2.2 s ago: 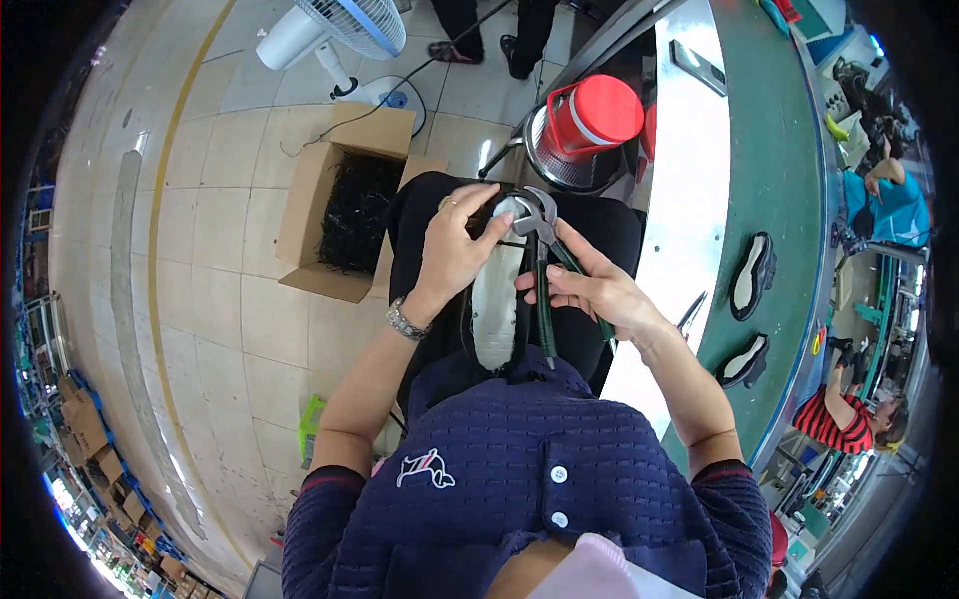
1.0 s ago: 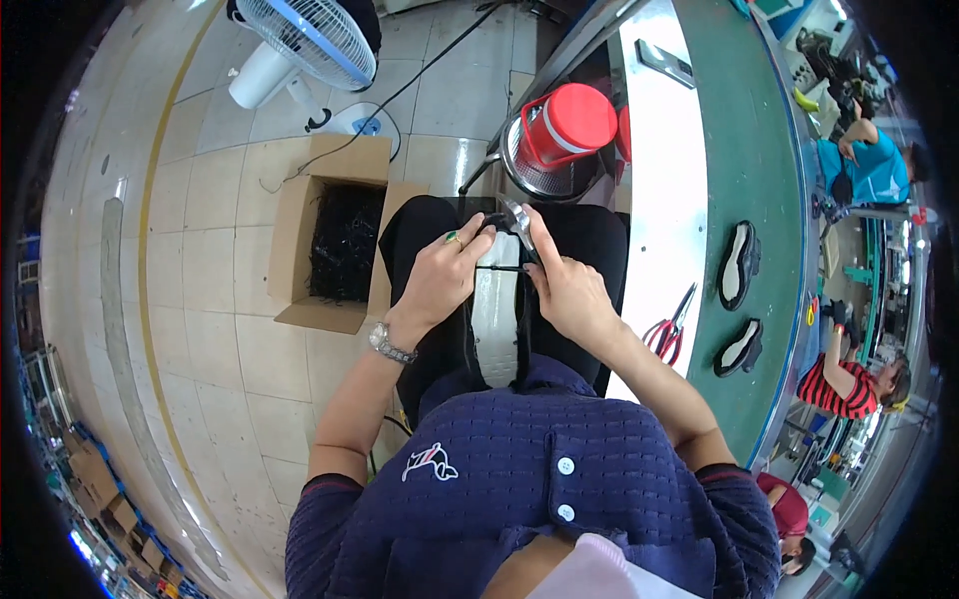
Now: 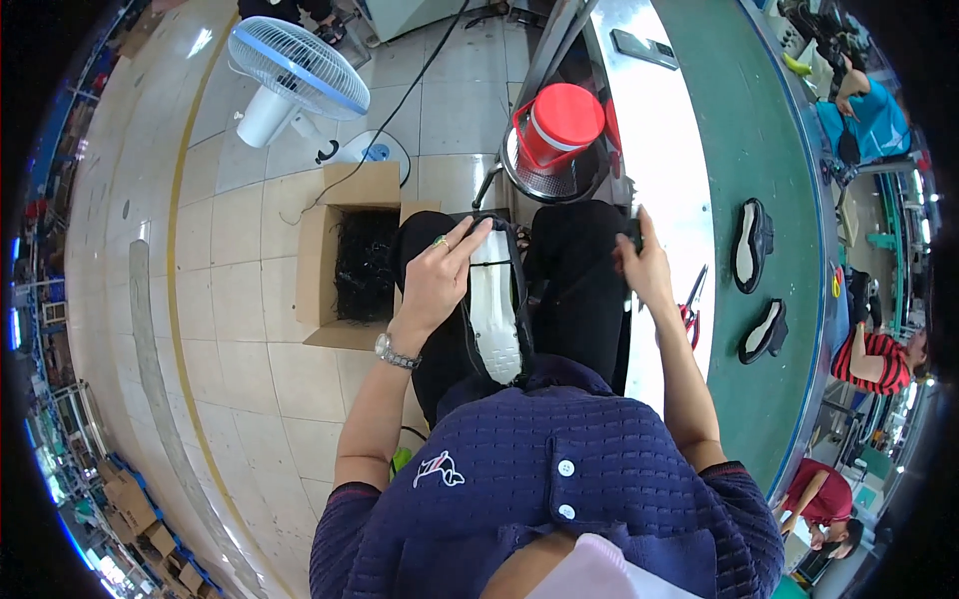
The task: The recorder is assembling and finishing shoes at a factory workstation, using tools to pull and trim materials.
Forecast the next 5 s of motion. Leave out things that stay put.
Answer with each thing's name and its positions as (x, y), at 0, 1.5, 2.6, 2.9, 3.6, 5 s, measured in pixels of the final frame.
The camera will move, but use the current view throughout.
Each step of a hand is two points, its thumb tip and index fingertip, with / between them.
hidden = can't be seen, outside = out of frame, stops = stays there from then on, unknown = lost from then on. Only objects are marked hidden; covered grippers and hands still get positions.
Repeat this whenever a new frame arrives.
black ankle boot with white insole: (494, 304) (501, 301) (521, 299) (557, 220) (561, 226) (539, 231)
green-handled lasting pliers: (632, 232) (657, 254) (657, 246) (669, 247) (625, 234) (616, 222)
red-handled scissors: (691, 310) (554, 331) (676, 334) stops
left hand: (467, 252)/(486, 220) (492, 287)/(468, 247) (537, 282)/(539, 242) (577, 219)/(567, 186) (575, 252)/(566, 177) (568, 251)/(566, 207)
right hand: (622, 237)/(641, 204) (555, 338)/(558, 373) (645, 234)/(673, 230) (673, 244)/(663, 243) (616, 245)/(600, 199) (612, 227)/(613, 180)

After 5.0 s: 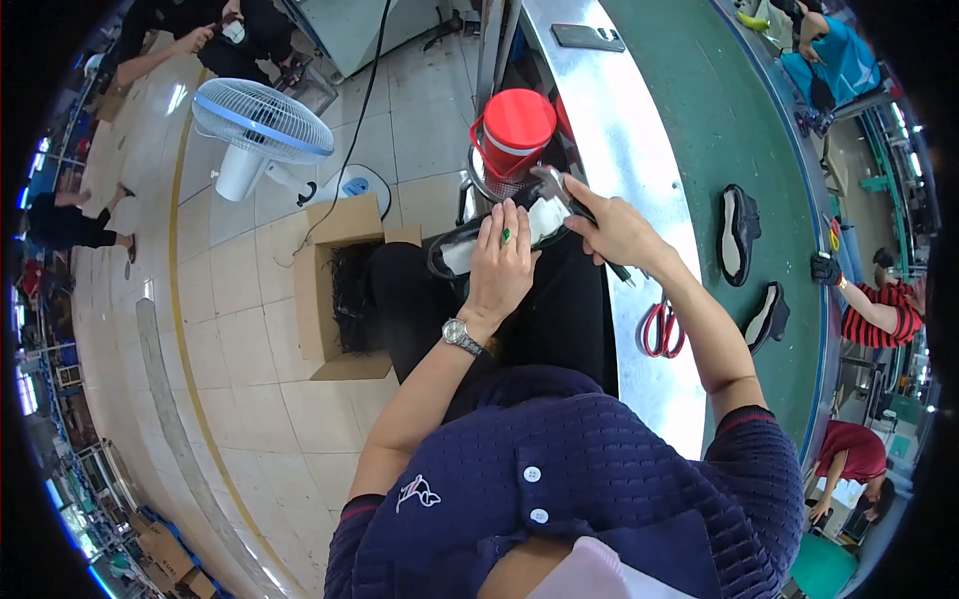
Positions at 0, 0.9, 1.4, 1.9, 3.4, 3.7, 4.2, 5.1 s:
black ankle boot with white insole: (502, 237) (513, 242) (518, 233) (514, 221) (456, 306) (463, 310) (471, 309) (472, 320)
green-handled lasting pliers: (577, 213) (569, 215) (563, 210) (524, 217) (526, 287) (472, 325) (470, 338) (439, 278)
left hand: (536, 251)/(523, 207) (522, 240)/(513, 213) (521, 247)/(509, 218) (514, 249)/(504, 217) (453, 327)/(430, 306) (435, 332)/(433, 324) (435, 329)/(448, 297) (461, 302)/(451, 267)
right hand: (573, 219)/(568, 171) (577, 241)/(561, 189) (572, 228)/(550, 172) (549, 238)/(531, 184) (541, 315)/(526, 269) (508, 343)/(474, 302) (518, 350)/(464, 321) (475, 288)/(420, 258)

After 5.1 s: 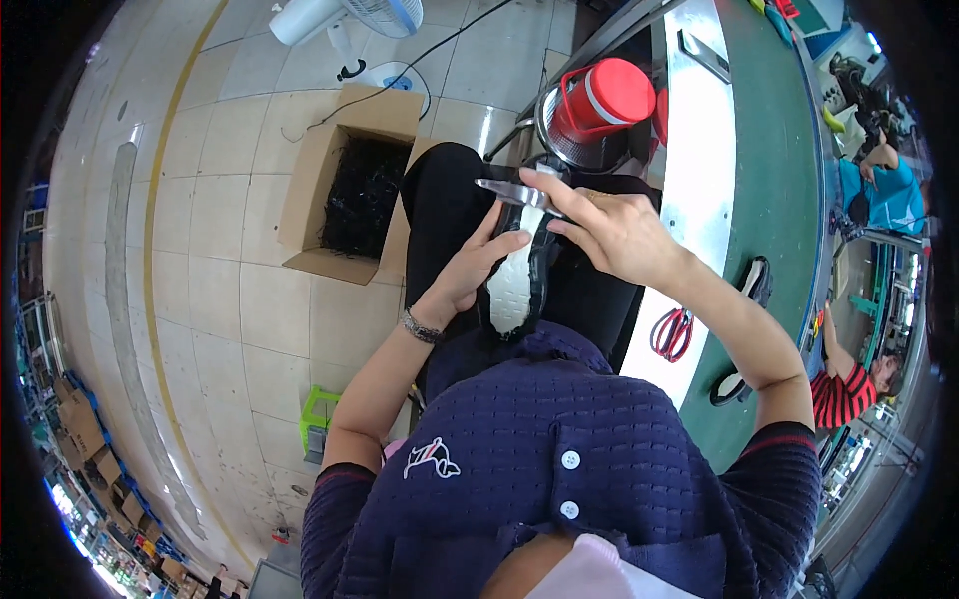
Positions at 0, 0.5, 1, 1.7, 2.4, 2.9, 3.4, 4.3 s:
black ankle boot with white insole: (520, 258) (516, 251) (529, 243) (527, 241) (527, 243) (528, 238) (525, 242) (631, 190)
green-handled lasting pliers: (536, 201) (530, 224) (562, 285) (518, 276) (512, 252) (497, 322) (495, 305) (700, 311)
left hand: (524, 235)/(513, 196) (525, 266)/(502, 199) (477, 234)/(518, 225) (518, 282)/(521, 257) (496, 272)/(492, 236) (529, 328)/(530, 294) (525, 331)/(526, 300) (638, 275)/(640, 148)
right hand: (557, 227)/(524, 172) (554, 252)/(522, 196) (580, 300)/(516, 282) (551, 287)/(501, 245) (549, 284)/(510, 227) (542, 326)/(486, 305) (539, 319)/(493, 279) (690, 311)/(695, 294)

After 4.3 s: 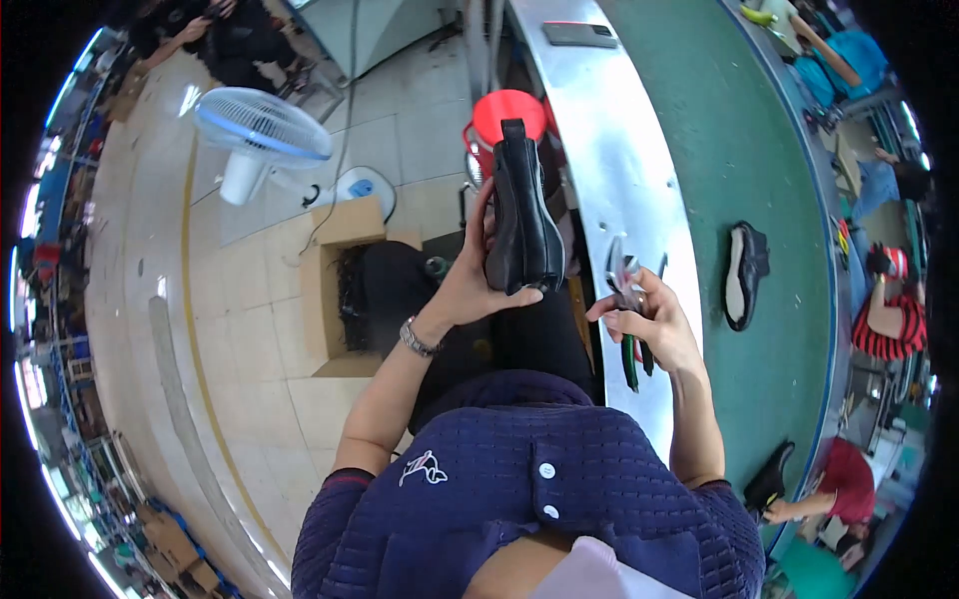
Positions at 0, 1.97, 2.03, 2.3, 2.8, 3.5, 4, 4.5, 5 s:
black ankle boot with white insole: (521, 217) (482, 207) (474, 204) (515, 228) (718, 169) (753, 180) stops
green-handled lasting pliers: (628, 307) (634, 269) (634, 266) (646, 275) stops
left hand: (539, 300)/(486, 182) (503, 267)/(467, 168) (495, 263)/(462, 169) (487, 223)/(506, 203) (522, 263)/(521, 217) (557, 338)/(567, 310) (570, 244)/(575, 227) (573, 237)/(579, 218) (570, 235)/(577, 217)
right hand: (609, 314)/(614, 292) (613, 270)/(628, 246) (594, 275)/(608, 238) (565, 316)/(583, 238) (734, 194)/(746, 193) (555, 263)/(568, 230) (594, 297)/(602, 268) (597, 299)/(607, 265) (597, 299)/(611, 265)

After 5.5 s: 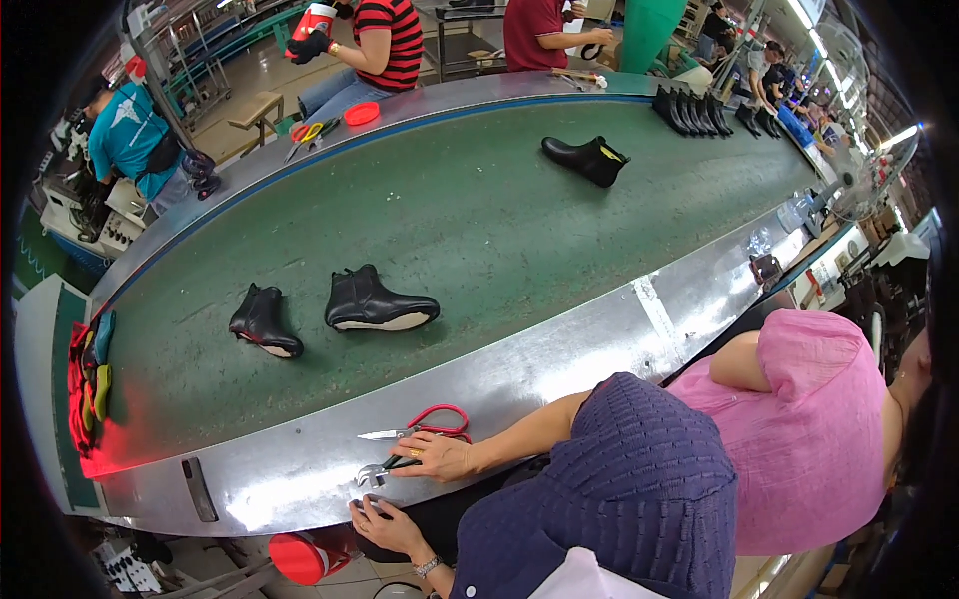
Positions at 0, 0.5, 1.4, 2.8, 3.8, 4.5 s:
left hand: (379, 505)/(365, 501) (376, 505)/(363, 500) (455, 597)/(448, 596) outside unknown
right hand: (428, 474)/(392, 473) (421, 472)/(391, 472) (417, 519)/(395, 525) outside unknown

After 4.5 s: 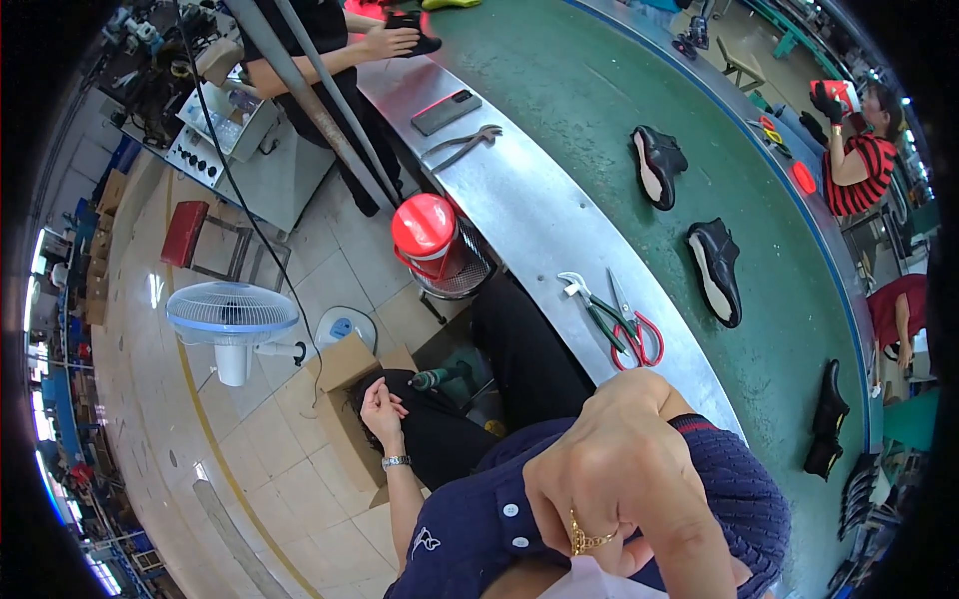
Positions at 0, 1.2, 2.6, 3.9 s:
black ankle boot with white insole: (409, 36) (409, 36) (409, 36) (555, 141)
left hand: (381, 384)/(386, 378) (387, 377)/(391, 372) (386, 380)/(389, 375) (431, 322)/(424, 304)
right hand: (758, 590)/outside (451, 123)/(441, 127) (457, 216)/(428, 249) (553, 66)/(561, 91)

